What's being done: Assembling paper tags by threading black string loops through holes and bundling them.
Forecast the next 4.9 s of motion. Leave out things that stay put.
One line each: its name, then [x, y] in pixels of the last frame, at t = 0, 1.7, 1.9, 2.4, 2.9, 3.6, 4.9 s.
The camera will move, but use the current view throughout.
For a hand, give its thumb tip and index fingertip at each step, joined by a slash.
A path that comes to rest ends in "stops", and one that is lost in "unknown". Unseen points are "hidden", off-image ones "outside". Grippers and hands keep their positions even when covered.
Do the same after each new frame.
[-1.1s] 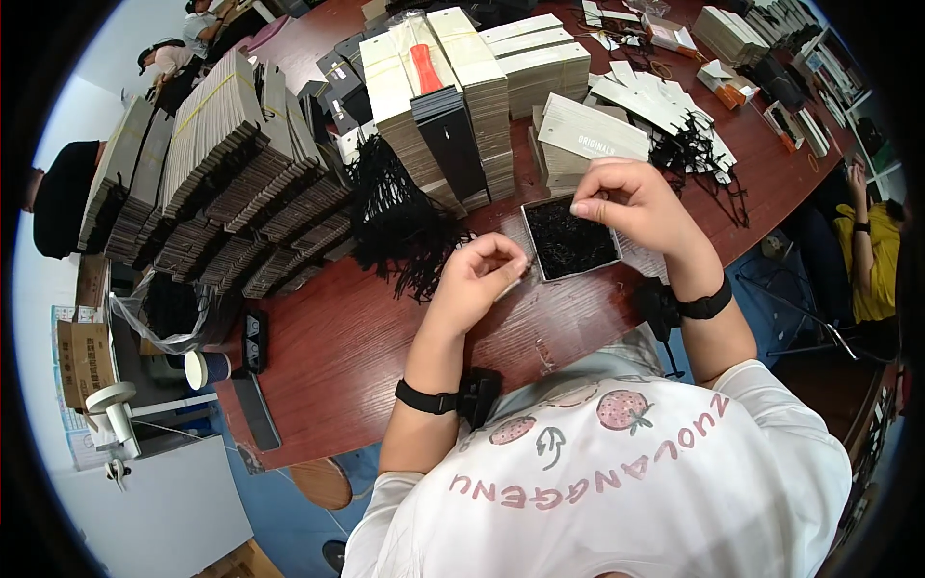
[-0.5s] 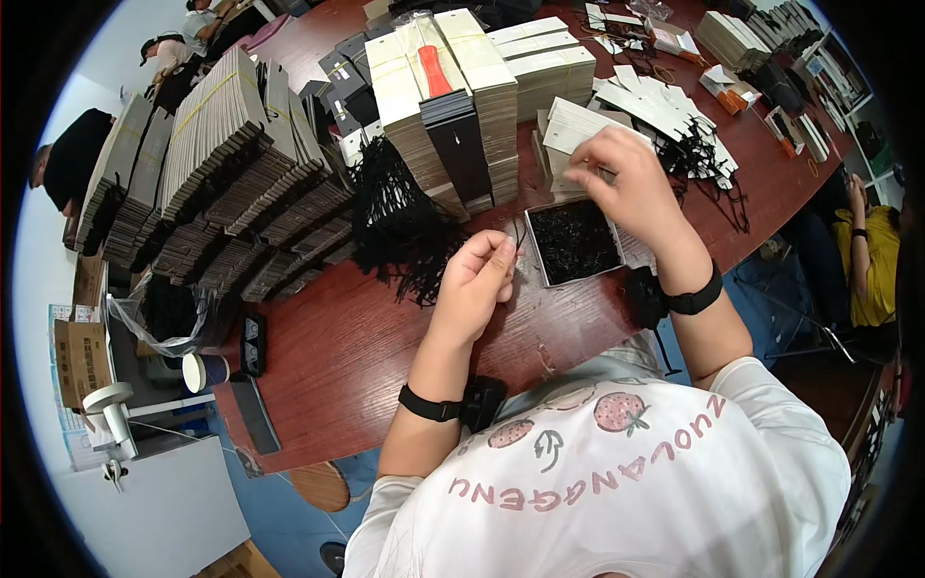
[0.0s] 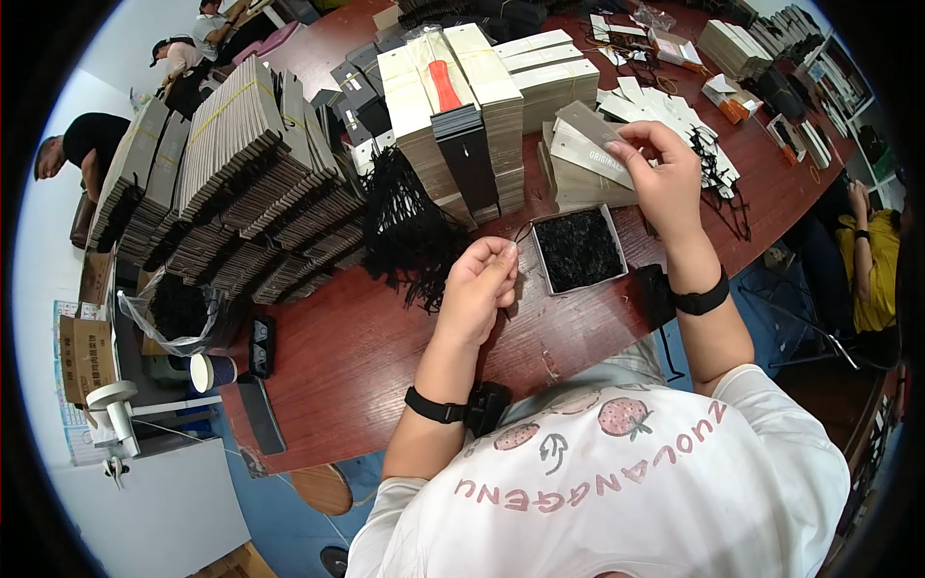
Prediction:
black string loop: [519, 240] [472, 182] [476, 183] [454, 194] [458, 199] [455, 205] [453, 226]
grey ORIGINALS paper tag: [597, 131] [477, 168] [477, 167] [464, 171] [478, 170] [485, 172] [490, 186]
left hand: [507, 247]/[516, 250] [459, 202]/[464, 213] [471, 208]/[475, 218] [464, 207]/[445, 183] [476, 226]/[455, 192] [480, 239]/[474, 211] [449, 251]/[467, 249]
right hand: [608, 154]/[613, 141] [482, 194]/[502, 159] [484, 191]/[503, 162] [473, 197]/[497, 176] [484, 193]/[504, 169] [497, 196]/[511, 160] [495, 236]/[486, 221]

